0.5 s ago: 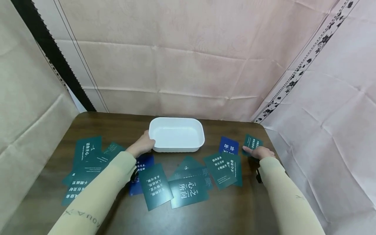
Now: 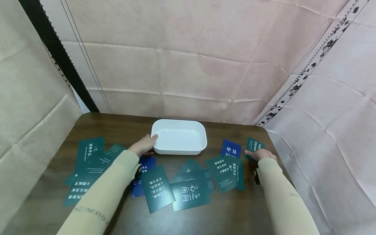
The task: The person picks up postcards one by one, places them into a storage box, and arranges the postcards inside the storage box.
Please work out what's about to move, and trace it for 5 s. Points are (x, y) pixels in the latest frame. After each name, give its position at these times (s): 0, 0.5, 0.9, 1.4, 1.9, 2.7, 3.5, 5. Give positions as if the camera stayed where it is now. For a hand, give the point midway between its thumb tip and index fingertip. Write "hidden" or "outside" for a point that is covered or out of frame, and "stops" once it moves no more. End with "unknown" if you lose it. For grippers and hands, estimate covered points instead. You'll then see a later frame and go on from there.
green postcard with white text: (254, 149) (254, 148) (255, 149) (253, 144) (222, 124) (195, 129) (185, 141) (182, 143)
right hand: (254, 153) (256, 153) (259, 152) (260, 142) (230, 122) (200, 122) (186, 136) (202, 131)

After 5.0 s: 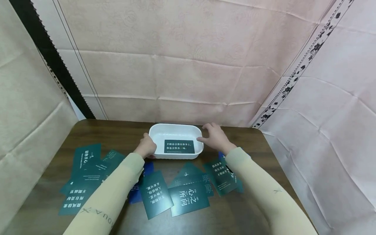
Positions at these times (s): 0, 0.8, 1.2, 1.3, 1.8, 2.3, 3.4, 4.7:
green postcard with white text: (220, 178) (220, 177) (220, 178) (220, 178) (220, 177) (219, 177) (221, 173) (218, 139)
right hand: (199, 134) (217, 163) (221, 172) (221, 172) (222, 174) (222, 174) (226, 168) (222, 131)

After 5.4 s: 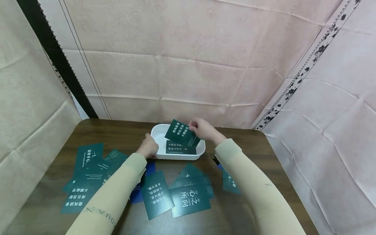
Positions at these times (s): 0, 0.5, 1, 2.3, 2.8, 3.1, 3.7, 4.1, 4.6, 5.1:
green postcard with white text: (183, 135) (184, 143) (182, 147) stops
right hand: (188, 128) (185, 134) (183, 139) (183, 139) (201, 135) (210, 141) (222, 159) (224, 164) (226, 166) (226, 167)

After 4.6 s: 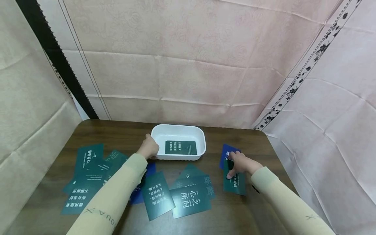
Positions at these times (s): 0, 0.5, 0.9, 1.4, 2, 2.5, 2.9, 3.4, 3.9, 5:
green postcard with white text: (234, 178) (235, 178) (234, 177) (235, 177) (236, 178) (242, 179) (236, 164) (221, 144) (196, 138) (181, 146)
right hand: (226, 167) (227, 168) (226, 168) (226, 166) (228, 167) (240, 162) (242, 151) (232, 136) (208, 130) (184, 139)

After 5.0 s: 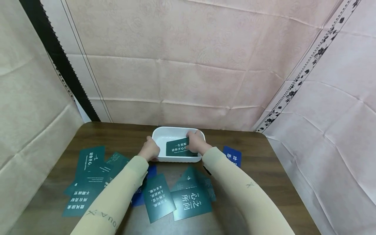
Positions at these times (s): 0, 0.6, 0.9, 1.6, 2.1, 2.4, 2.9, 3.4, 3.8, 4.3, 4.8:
right hand: (185, 141) (183, 145) (184, 146) (181, 147) (181, 144) (190, 133) (219, 132) (233, 148) (234, 157) (233, 160) (231, 160)

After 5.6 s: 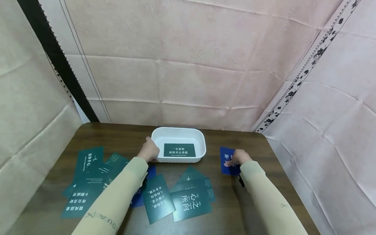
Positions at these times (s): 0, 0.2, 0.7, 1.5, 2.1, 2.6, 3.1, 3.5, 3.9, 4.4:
blue postcard with white text: (230, 161) (229, 161) (230, 161) (230, 160) (231, 158) (228, 144) (197, 133) (182, 141) (178, 148) (176, 150)
right hand: (230, 161) (230, 160) (230, 160) (232, 160) (235, 152) (229, 133) (200, 124) (182, 132) (178, 141) (175, 148)

